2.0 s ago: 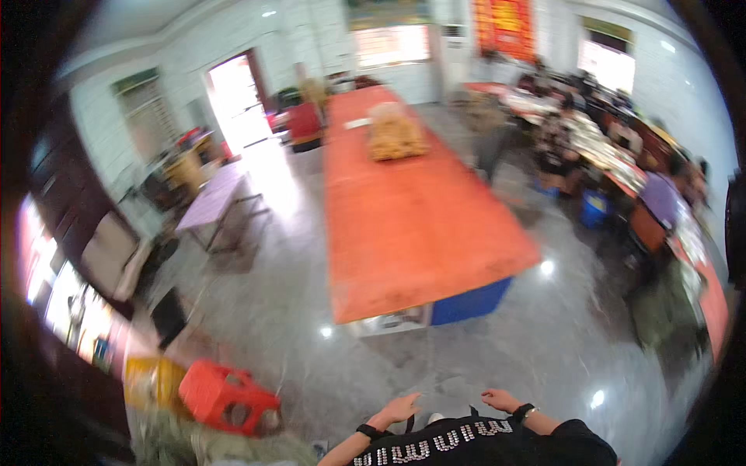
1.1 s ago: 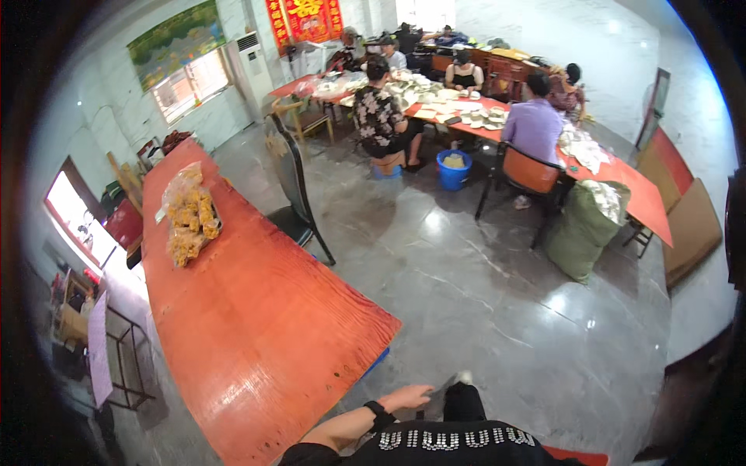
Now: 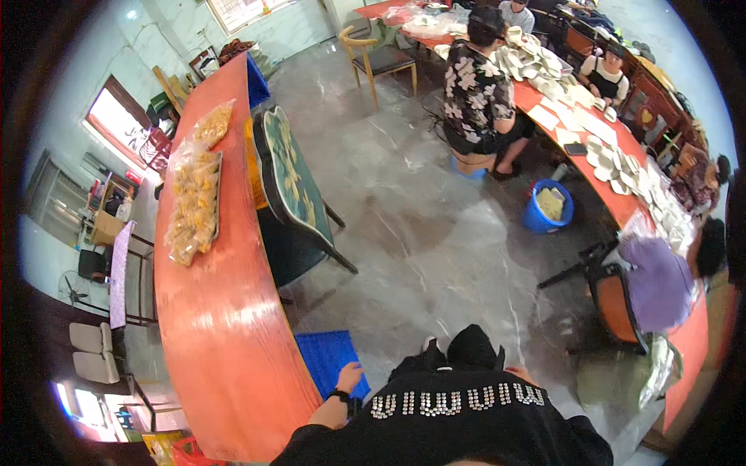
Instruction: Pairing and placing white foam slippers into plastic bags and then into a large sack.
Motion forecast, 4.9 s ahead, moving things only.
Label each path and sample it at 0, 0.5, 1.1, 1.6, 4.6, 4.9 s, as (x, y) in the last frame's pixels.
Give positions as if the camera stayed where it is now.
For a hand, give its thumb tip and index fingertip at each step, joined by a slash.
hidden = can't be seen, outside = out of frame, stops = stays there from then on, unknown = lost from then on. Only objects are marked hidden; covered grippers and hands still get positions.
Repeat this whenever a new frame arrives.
left hand: (363, 369)/(360, 366) (381, 259)/(377, 256) (342, 165)/(342, 168) (321, 128)/(321, 130) (406, 49)/(406, 53) (406, 52)/(404, 55)
right hand: (504, 372)/(503, 369) (501, 248)/(499, 251) (452, 168)/(452, 173) (410, 134)/(413, 141) (467, 69)/(467, 74) (461, 83)/(461, 86)

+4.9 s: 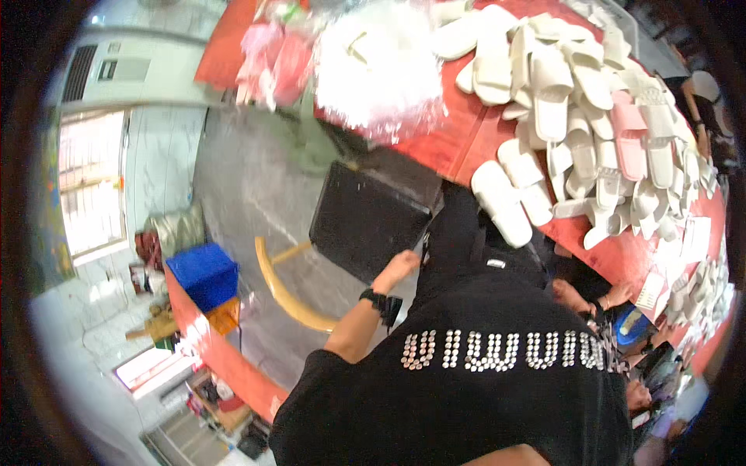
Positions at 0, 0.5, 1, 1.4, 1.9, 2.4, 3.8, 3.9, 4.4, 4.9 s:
left hand: (419, 258)/(420, 261) (407, 86)/(414, 91) (363, 105)/(369, 109) (350, 125)/(356, 128) (359, 133)/(365, 135) (351, 135)/(356, 135) (348, 146)/(351, 142) (353, 138)/(357, 134) (383, 109)/(387, 95) (395, 113)/(393, 90)
right hand: (551, 290)/(549, 291) (600, 145)/(597, 144) (538, 194)/(538, 192) (507, 229)/(508, 226) (520, 220)/(520, 217) (503, 199)/(503, 196) (445, 234)/(450, 230) (438, 240)/(443, 236) (431, 201)/(439, 193) (431, 185)/(435, 181)

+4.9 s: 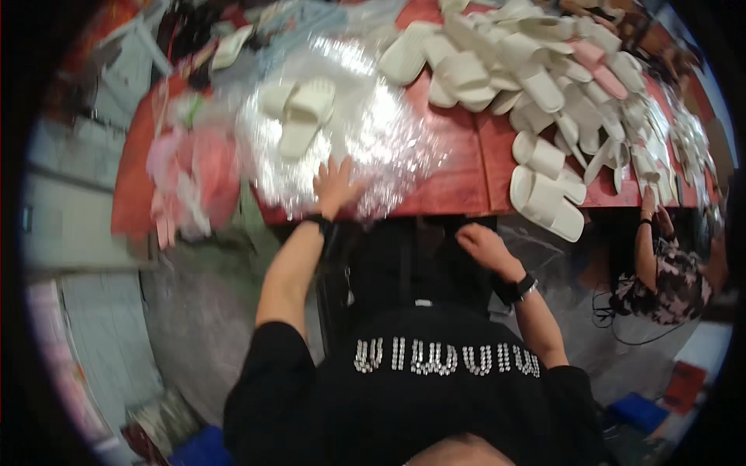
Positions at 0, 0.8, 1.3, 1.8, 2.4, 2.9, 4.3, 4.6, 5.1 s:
pair of large white foam slippers: (548, 186) (548, 186) (548, 186) (548, 186) (548, 186) (548, 186) (534, 195) (537, 189) (465, 177)
clear plastic bag: hidden hidden hidden (346, 127) (361, 119) (423, 151) (425, 172) (421, 168) (385, 102)
left hand: (364, 184)/(347, 159) (334, 143)/(323, 112) (314, 155)/(288, 129) (317, 157)/(300, 140) (319, 156)/(299, 139) (322, 144)/(300, 128) (403, 189)/(404, 177) (403, 173)/(402, 170) (339, 118)/(342, 118)
right hand: (461, 239)/(460, 234) (419, 186)/(416, 178) (370, 147)/(391, 119) (385, 134)/(389, 131) (406, 111)/(405, 117) (475, 140)/(477, 137) (533, 192)/(541, 183) (532, 186)/(534, 180) (478, 169)/(476, 163)

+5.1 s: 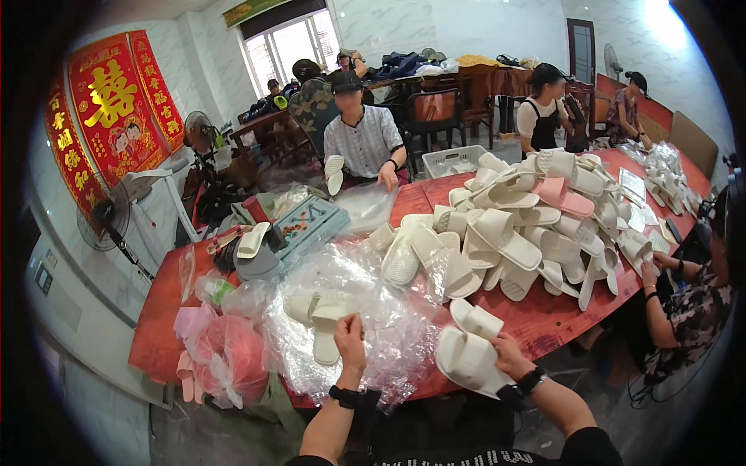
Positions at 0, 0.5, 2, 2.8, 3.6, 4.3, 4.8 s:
pair of large white foam slippers: (476, 347) (459, 340) stops
clear plastic bag: (396, 301) (436, 313) (513, 343) (489, 355) (519, 371) (531, 384) (526, 377)
left hand: (359, 318)/(362, 317) (379, 324)/(381, 322) (484, 373)/(482, 373) (467, 365)/(475, 364) (479, 357)/(477, 339) (473, 384)/(487, 375) (488, 382)/(496, 370)
right hand: (487, 337)/(485, 331) (467, 332)/(464, 328) (497, 371)/(503, 354) (467, 373)/(483, 343) (567, 358)/(560, 347) (493, 413)/(488, 408) (547, 410)/(551, 391)

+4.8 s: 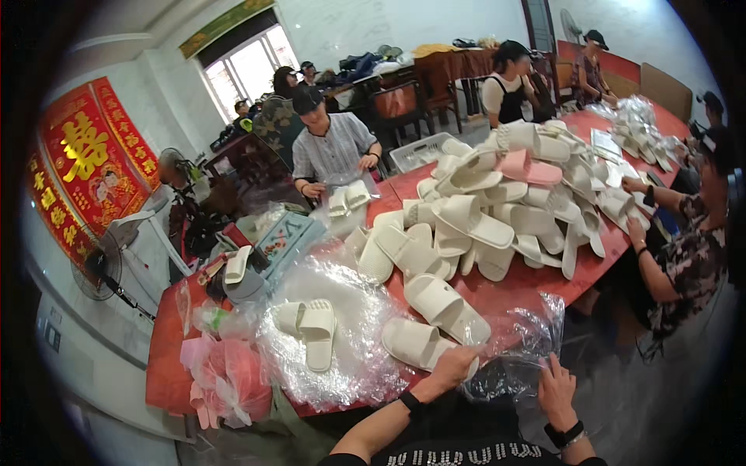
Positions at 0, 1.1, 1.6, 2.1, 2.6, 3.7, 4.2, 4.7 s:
pair of large white foam slippers: (436, 327) (429, 323) (424, 322) (403, 323) (355, 349) (404, 352) (369, 334) (351, 336)
clear plastic bag: (515, 349) (514, 334) (503, 334) (481, 328) (446, 328) (532, 293) (494, 313) (483, 315)
left hand: (477, 360)/(483, 347) (436, 318)/(431, 328) (428, 318)/(426, 328) (398, 331)/(403, 326) (352, 357)/(358, 347) (406, 350)/(396, 348) (355, 338)/(356, 331) (333, 339)/(340, 316)
right hand: (544, 380)/(543, 360) (533, 364)/(529, 344) (538, 355)/(526, 332) (527, 335)/(516, 301) (465, 339)/(454, 324) (495, 310)/(482, 285) (464, 309)/(452, 284) (448, 303)/(426, 280)

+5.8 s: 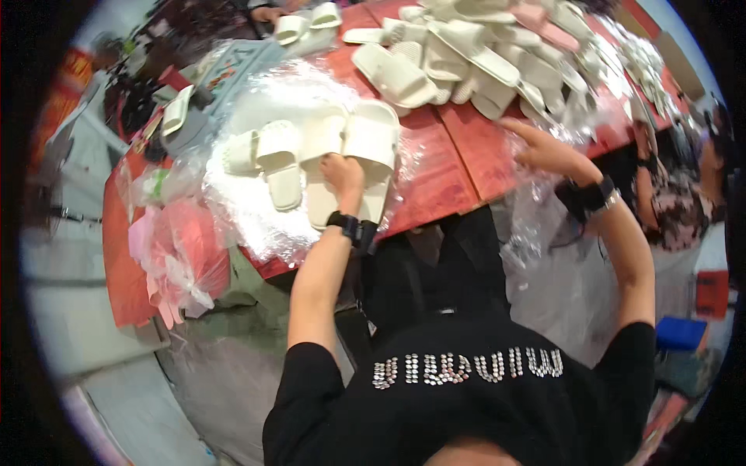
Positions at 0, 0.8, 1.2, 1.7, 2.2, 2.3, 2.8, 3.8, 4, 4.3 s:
pair of large white foam slippers: (350, 158) (356, 170) stops
clear plastic bag: (534, 204) (489, 179) (501, 185) (486, 208) (488, 225) (478, 210) (465, 123) (480, 148) stops
left hand: (350, 156)/(342, 154) (454, 189)/(460, 175) (470, 163)/(443, 137) (436, 155)/(435, 126) (448, 193)/(456, 160) (434, 185)/(446, 152) (414, 177)/(433, 159) (382, 188)/(354, 165) (391, 196)/(366, 178) (385, 183)/(367, 177)
right hand: (524, 156)/(500, 120) (458, 147)/(430, 110) (485, 154)/(455, 118) (520, 172)/(490, 149) (509, 195)/(478, 176) (504, 195)/(474, 176) (480, 187)/(466, 167) (471, 149)/(470, 118) (475, 141)/(478, 112) (476, 143)/(477, 115)

